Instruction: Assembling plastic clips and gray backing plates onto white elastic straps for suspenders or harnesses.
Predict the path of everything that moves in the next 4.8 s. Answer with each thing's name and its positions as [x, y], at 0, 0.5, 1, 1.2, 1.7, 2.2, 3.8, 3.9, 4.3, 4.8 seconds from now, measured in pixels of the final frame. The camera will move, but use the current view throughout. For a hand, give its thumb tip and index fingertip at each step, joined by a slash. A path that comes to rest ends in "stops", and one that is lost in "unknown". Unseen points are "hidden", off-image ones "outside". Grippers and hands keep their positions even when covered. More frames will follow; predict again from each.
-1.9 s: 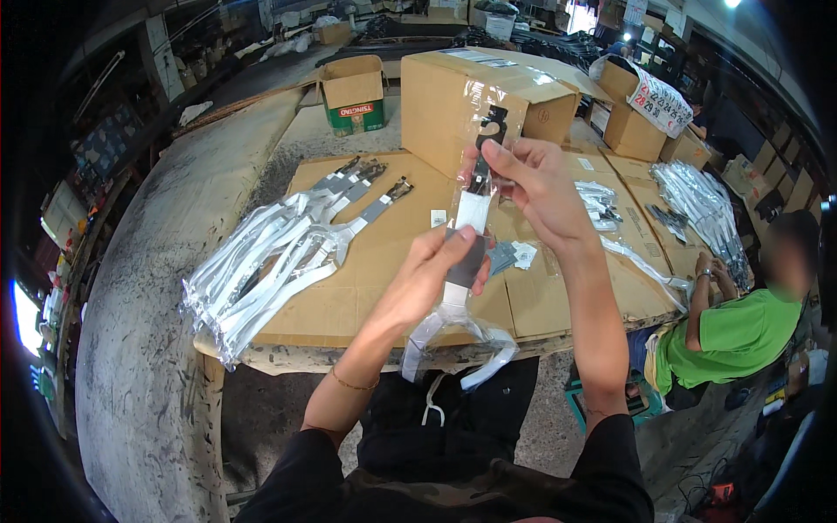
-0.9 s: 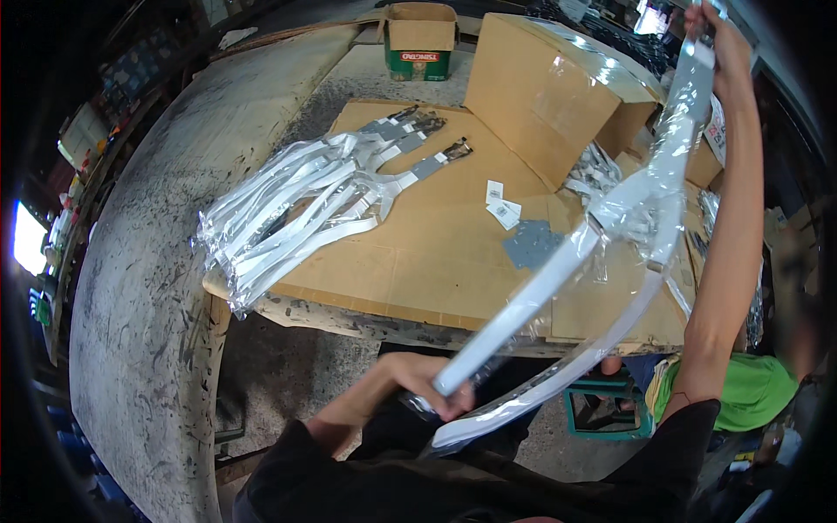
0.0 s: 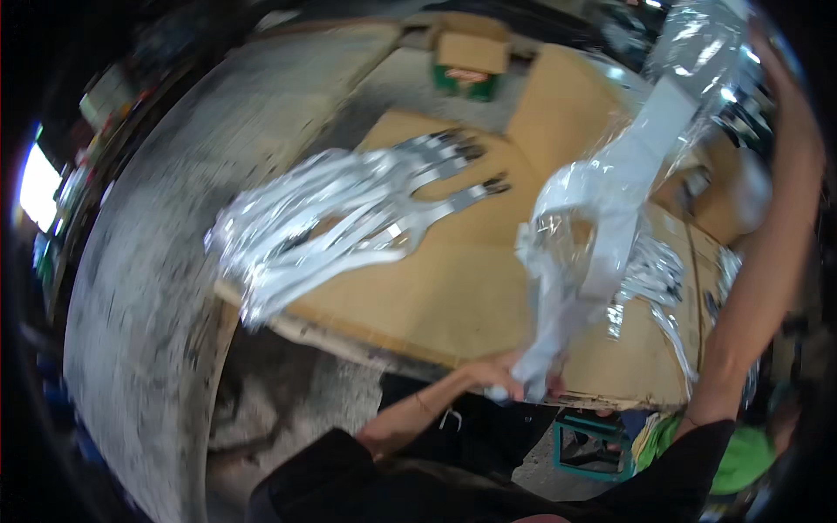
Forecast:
white suspenders in clear sleeve: [604, 203] [550, 198] [417, 176] [380, 183] [369, 192] hidden hidden hidden hidden hidden
gray backing card: hidden hidden hidden hidden hidden hidden [571, 359] [570, 362] [621, 357] [627, 358]
left hand: [516, 404]/[554, 363] [343, 347]/[348, 327] [240, 263]/[233, 240] [226, 276]/[222, 248] [364, 299]/[357, 273] [511, 258]/[528, 246] [583, 366]/[586, 339] [581, 367]/[585, 339] [630, 357]/[626, 334] [633, 364]/[629, 353]

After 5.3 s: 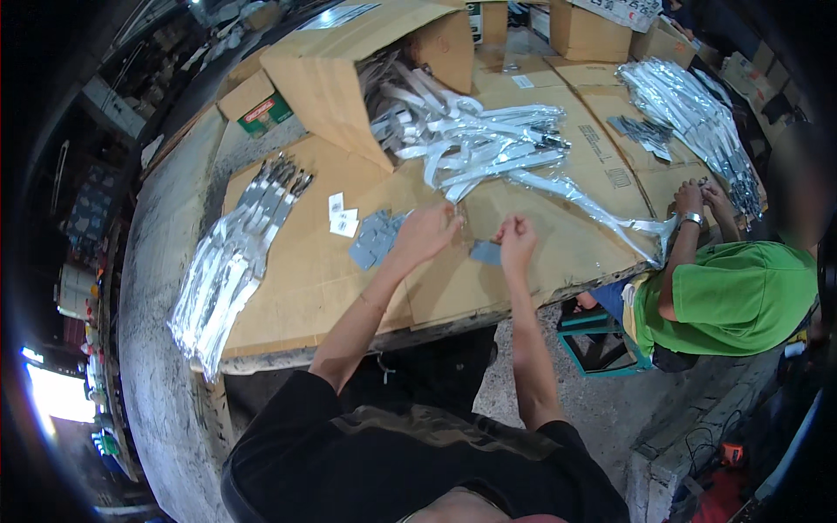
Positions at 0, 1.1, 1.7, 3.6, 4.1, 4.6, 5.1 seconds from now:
white suspenders in clear sleeve: hidden [479, 130] [492, 104] [133, 319] [174, 428] [373, 425] [395, 375]
gray backing card: [485, 252] [472, 256] [470, 254] [492, 251] [488, 249] [491, 254] [476, 292]
left hand: [460, 220]/[450, 209] [506, 138]/[512, 131] [499, 92]/[503, 80] unknown
right hand: [510, 217]/[506, 218] [495, 223]/[494, 221] [495, 220]/[494, 216] [524, 225]/[522, 222] [516, 220]/[514, 212] [517, 225]/[512, 222] [527, 329]/[515, 339]

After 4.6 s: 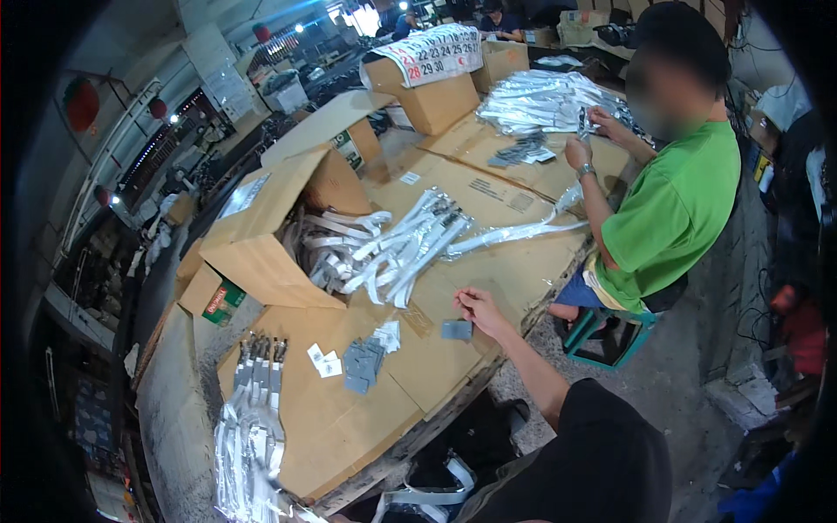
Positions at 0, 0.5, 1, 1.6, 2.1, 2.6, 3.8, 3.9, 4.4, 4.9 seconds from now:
white suspenders in clear sleeve: [421, 497] [416, 449] [402, 437] [357, 475] [332, 459] [282, 457] [292, 465] [283, 462] [306, 474] [313, 475]
gray backing card: [456, 329] [452, 362] [444, 419] hidden hidden hidden [298, 429] hidden hidden hidden
left hand: outside/[307, 495] [413, 436]/[427, 417] [402, 414]/[416, 407] [345, 449]/[378, 439] [324, 437]/[350, 424] [283, 441]/[281, 440] [277, 448]/[292, 438] [262, 441]/[279, 433] [282, 440]/[285, 431] [289, 436]/[301, 426]
right hand: [462, 295]/[457, 296] [502, 363]/[498, 375] [441, 357]/[437, 361] [339, 393]/[341, 390] [301, 387]/[305, 384] [257, 381]/[265, 377] [246, 398]/[258, 400] [259, 396]/[272, 399] [279, 431]/[291, 432] [295, 429]/[291, 423]

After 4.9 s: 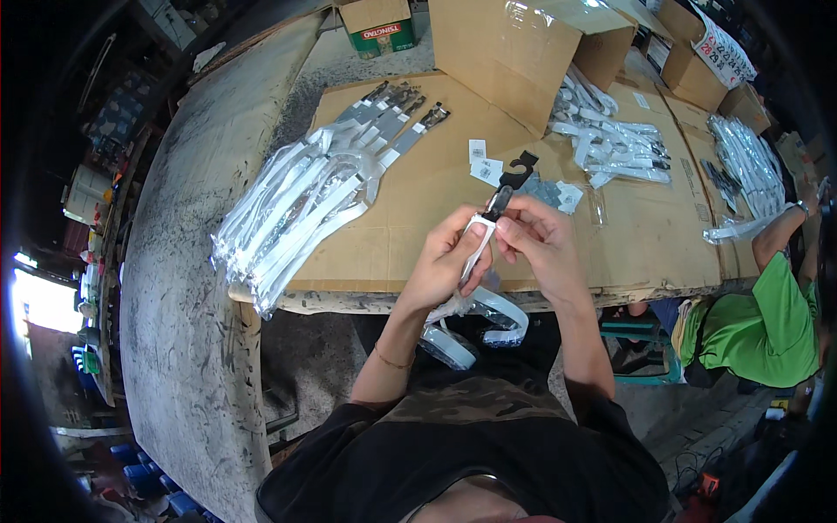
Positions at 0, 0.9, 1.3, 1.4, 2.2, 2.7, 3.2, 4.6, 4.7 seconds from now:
white suspenders in clear sleeve: [464, 288] [474, 291] [475, 296] [474, 297] [481, 310] [475, 300] [475, 302] [479, 310] [479, 314]
left hand: [480, 223]/[498, 222] [486, 230]/[502, 248] [505, 257]/[503, 251] [502, 256]/[501, 254] [481, 251]/[490, 272] [473, 245]/[478, 261] [485, 245]/[492, 260] [491, 270]/[509, 273] [509, 289]/[515, 276]
right hand: [502, 222]/[492, 210] [508, 232]/[501, 227] [504, 236]/[496, 228] [502, 239]/[495, 233] [499, 248]/[495, 247] [486, 275]/[486, 267] [492, 263]/[497, 269] [592, 192]/[584, 191] [596, 191]/[588, 189]

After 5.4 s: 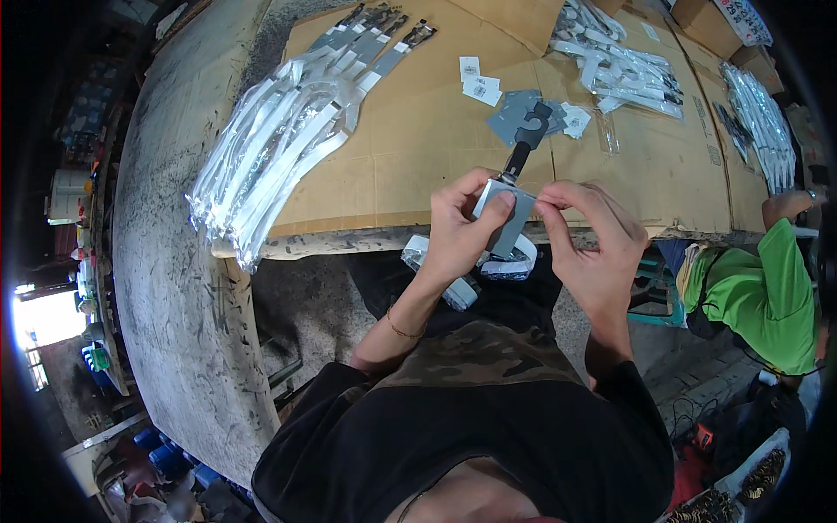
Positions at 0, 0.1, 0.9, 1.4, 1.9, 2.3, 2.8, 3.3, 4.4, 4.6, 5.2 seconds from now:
white suspenders in clear sleeve: [481, 255] [481, 256] [483, 263] [488, 265] [488, 256] [480, 229] [470, 224] [467, 217] [469, 214] [474, 218] [479, 208]
gray backing card: [507, 218] [507, 219] [504, 221] [507, 224] [509, 214] [495, 182] [496, 155] [495, 160] [517, 163] [515, 166] [503, 159]
left hand: [509, 194]/[511, 193] [509, 194]/[510, 193] [504, 195]/[509, 194] [508, 197]/[513, 197] [513, 192]/[515, 192] [499, 186]/[499, 190] [494, 207]/[482, 136] [484, 195]/[474, 125] [488, 201]/[489, 167] [490, 210]/[495, 173] [495, 189]/[493, 162]
right hand: [551, 204]/[557, 192] [548, 203]/[556, 191] [538, 206]/[546, 191] [535, 207]/[545, 201] [532, 147]/[529, 143] [541, 110]/[552, 72] [513, 147]/[525, 147] [513, 151]/[505, 143] [529, 143]/[523, 131] [524, 146]/[521, 134] [575, 137]/[577, 127]

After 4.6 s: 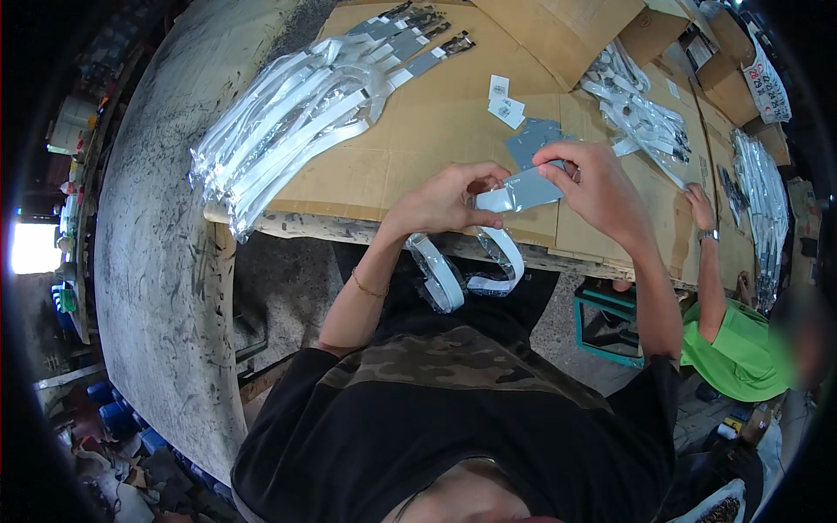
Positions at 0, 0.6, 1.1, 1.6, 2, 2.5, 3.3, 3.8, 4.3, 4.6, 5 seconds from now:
white suspenders in clear sleeve: [484, 229] [491, 221] [489, 187] [400, 144] [332, 105] [294, 77] [233, 11] [216, 58] [262, 11] [231, 24] [217, 35]
gray backing card: [532, 188] [523, 180] [480, 116] outside outside hidden hidden hidden hidden hidden hidden
left hand: [500, 224]/[511, 191] [510, 206]/[512, 180] [479, 126]/[483, 107] outside unknown
right hand: [546, 172]/[544, 160] [596, 173]/[597, 164] [495, 71]/[509, 18] unknown

